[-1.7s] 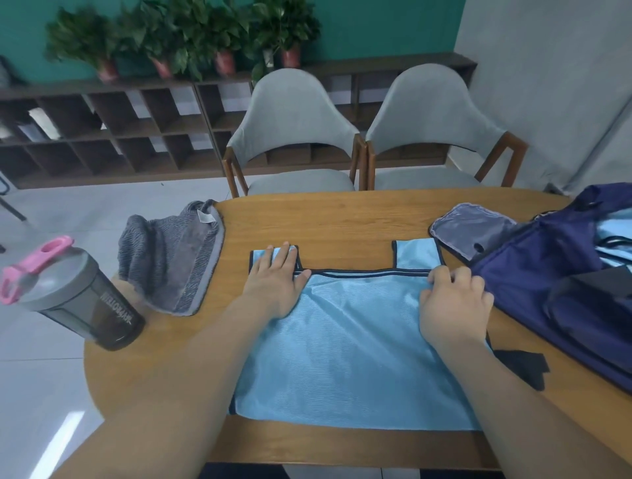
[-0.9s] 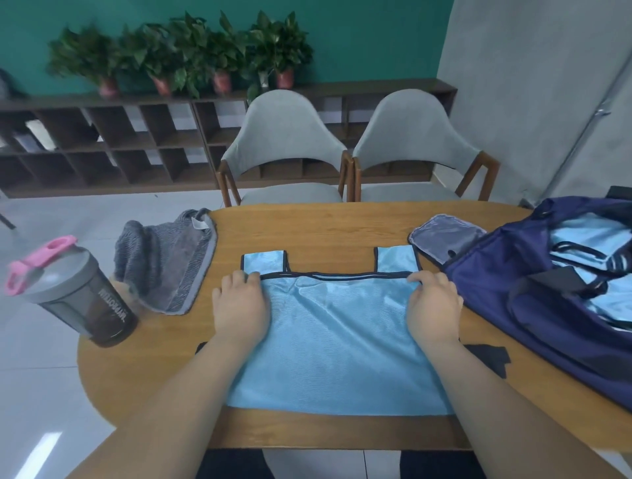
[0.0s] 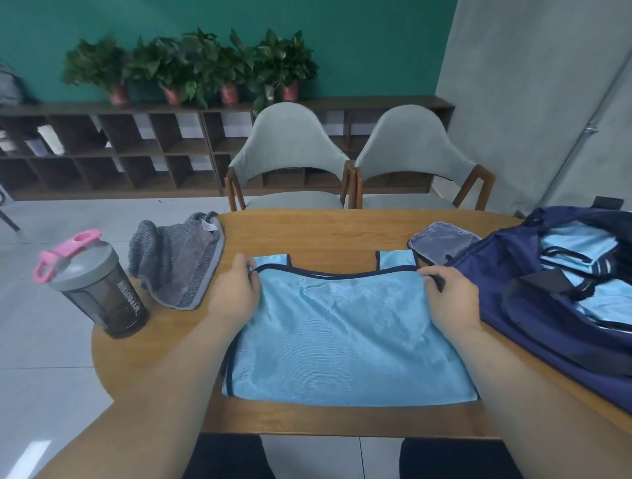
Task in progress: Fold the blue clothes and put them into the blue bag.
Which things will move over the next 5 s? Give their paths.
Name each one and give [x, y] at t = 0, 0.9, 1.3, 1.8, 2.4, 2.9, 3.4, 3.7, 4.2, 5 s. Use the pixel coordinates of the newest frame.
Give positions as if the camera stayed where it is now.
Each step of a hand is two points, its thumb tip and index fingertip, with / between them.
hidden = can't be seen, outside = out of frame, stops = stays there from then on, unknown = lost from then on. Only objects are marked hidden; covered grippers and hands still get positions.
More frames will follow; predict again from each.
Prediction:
light blue vest with black trim: [346, 332] [340, 319] [334, 314] [340, 314] [339, 312] [339, 301] [340, 303] [341, 303] [338, 304] [313, 298]
left hand: [253, 271]/[252, 268] [254, 277]/[258, 264] [268, 262]/[263, 242] [291, 329]/[281, 298] [296, 336]/[291, 305] [251, 324]/[259, 305] [237, 347]/[241, 321] [221, 327]/[226, 313] [199, 332]/[210, 300] [268, 330]/[252, 298]
right hand: [431, 279]/[420, 273] [414, 274]/[407, 254] [390, 276]/[388, 245] [383, 314]/[396, 289] [353, 334]/[358, 302] [328, 318]/[332, 290] [275, 339]/[275, 309] [277, 338]/[276, 310] [277, 339]/[276, 310] [338, 319]/[351, 290]

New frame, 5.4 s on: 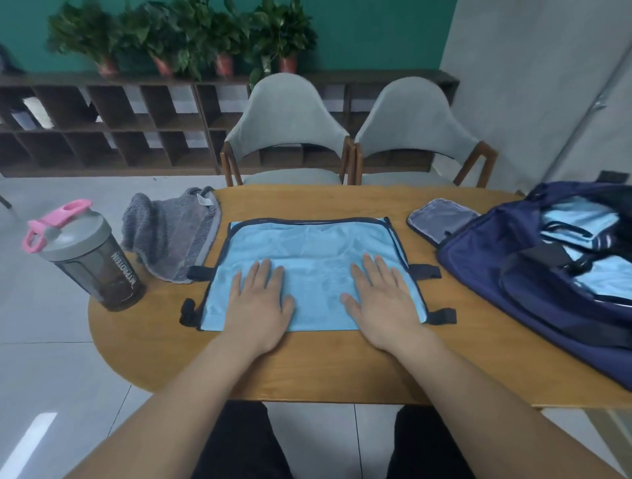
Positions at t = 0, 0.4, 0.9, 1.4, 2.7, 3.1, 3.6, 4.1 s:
light blue vest with black trim: [312, 274] [324, 282] [322, 281] [325, 297] [315, 293] [319, 290] [325, 286] [316, 286]
left hand: [289, 290]/[280, 261] [311, 304]/[296, 269] [294, 267]/[275, 241] [312, 276]/[314, 253] [398, 386]/[417, 373] [394, 377]/[410, 369] [380, 329]/[383, 321] [292, 290]/[286, 289]
right hand: [345, 291]/[356, 260] [360, 301]/[373, 273] [359, 257]/[371, 234] [390, 262]/[395, 248] [420, 266]/[419, 246] [423, 265]/[425, 250] [447, 248]/[442, 250] [402, 207]/[399, 206]

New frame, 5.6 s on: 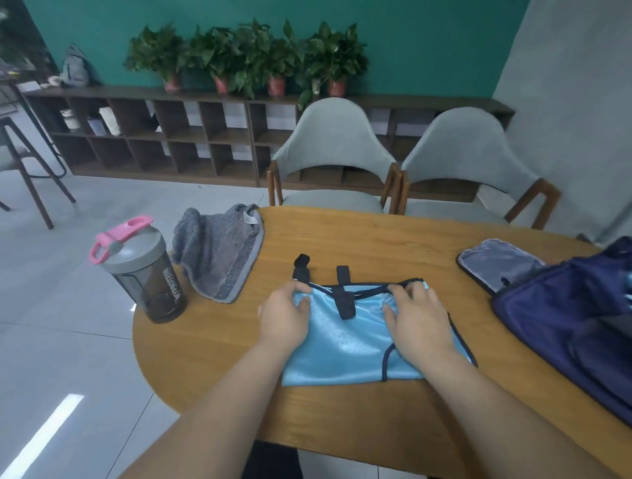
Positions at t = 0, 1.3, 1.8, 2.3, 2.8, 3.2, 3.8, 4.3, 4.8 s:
light blue vest with black trim: [367, 334] [381, 336] [385, 335] [386, 334] [373, 332] [369, 331] [375, 331] [383, 331] [378, 328]
left hand: [303, 297]/[308, 292] [359, 329]/[343, 291] [362, 329]/[355, 297] [363, 335]/[350, 293] [406, 346]/[390, 307] [406, 353]/[386, 307] [457, 417]/[449, 362] [443, 408]/[471, 394] [405, 355]/[428, 350]
right hand: [387, 305]/[395, 291] [363, 304]/[370, 276] [365, 318]/[372, 291] [428, 323]/[428, 299] [443, 320]/[451, 313] [442, 312]/[450, 300] [447, 309]/[444, 304] [457, 311]/[461, 307] [446, 272]/[448, 268]

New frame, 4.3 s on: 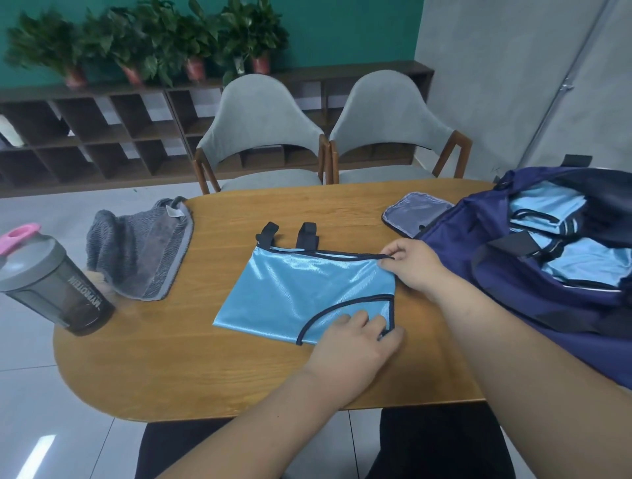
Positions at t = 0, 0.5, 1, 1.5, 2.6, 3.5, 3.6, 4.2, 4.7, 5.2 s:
light blue vest with black trim: [313, 294] [299, 291] [278, 303] [272, 294] [287, 305] [289, 306] [290, 306] [287, 301] [290, 293] [291, 292]
left hand: [370, 348]/[391, 331] [318, 309]/[335, 299] [237, 328]/[247, 315] [225, 316]/[225, 302] [250, 273]/[262, 254] [275, 305]/[271, 276] [278, 308]/[271, 276] [293, 350]/[288, 326] [282, 330]/[278, 317] [296, 351]/[286, 289]
right hand: [378, 262]/[381, 258] [360, 228]/[361, 224] [281, 234]/[280, 232] [251, 281]/[254, 256] [279, 292]/[257, 281] [295, 297]/[280, 278] [301, 299]/[290, 279] [314, 330]/[322, 321] [329, 318]/[325, 311] [328, 299]/[324, 297]

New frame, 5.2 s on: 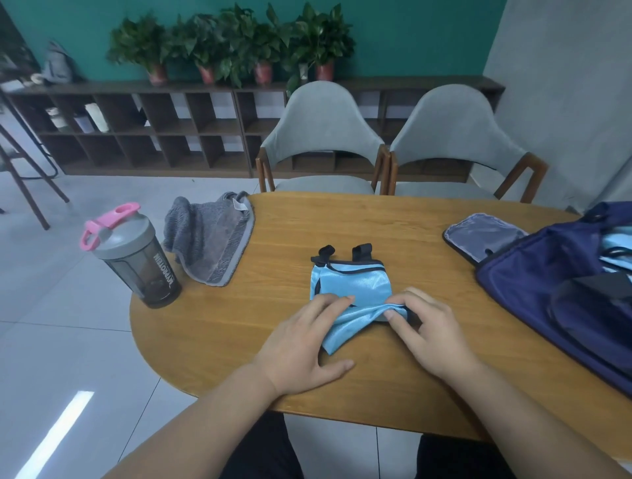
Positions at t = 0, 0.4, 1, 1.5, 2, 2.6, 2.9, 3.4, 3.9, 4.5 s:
light blue vest with black trim: [354, 298] [361, 290] [356, 291] [365, 291] [365, 292] [360, 289] [359, 286] [353, 288] [364, 293] [369, 294]
left hand: [353, 358]/[350, 294] [320, 299]/[332, 262] [323, 265]/[322, 272] [352, 284]/[360, 271] [357, 284]/[356, 257] [352, 294]/[348, 260] [355, 287]/[342, 256] [348, 289]/[334, 256] [326, 277]/[314, 267] [357, 279]/[340, 284]
right hand: [389, 311]/[385, 308] [383, 270]/[382, 266] [383, 266]/[380, 269] [381, 264]/[379, 269] [384, 268]/[381, 273] [372, 289]/[373, 260] [372, 284]/[377, 255] [356, 262]/[338, 244] [381, 276]/[394, 288] [394, 285]/[397, 304]

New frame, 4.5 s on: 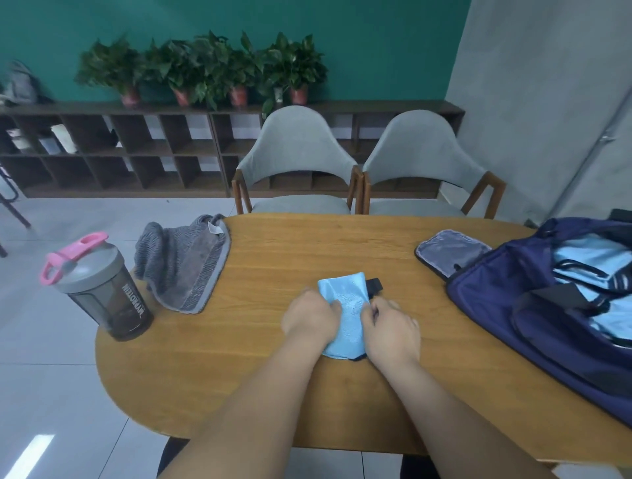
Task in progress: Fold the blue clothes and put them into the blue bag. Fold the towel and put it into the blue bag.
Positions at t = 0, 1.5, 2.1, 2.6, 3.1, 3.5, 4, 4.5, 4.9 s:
light blue vest with black trim: [347, 315] outside [605, 315] [608, 314] [625, 313] [602, 309] [504, 278] stops
left hand: [334, 300]/[317, 306] [616, 326]/[615, 298] [590, 331]/[587, 311] [581, 333]/[577, 323] [572, 325]/[571, 300] [497, 291]/[516, 278] [401, 262]/[411, 233] [260, 291]/[245, 269] [260, 295]/[252, 278]
right hand: [370, 305]/[373, 323] outside outside [602, 307]/[615, 296] [600, 310]/[622, 302] [544, 306]/[574, 303] [434, 255]/[449, 242] [377, 279]/[365, 251] [327, 276]/[314, 250]

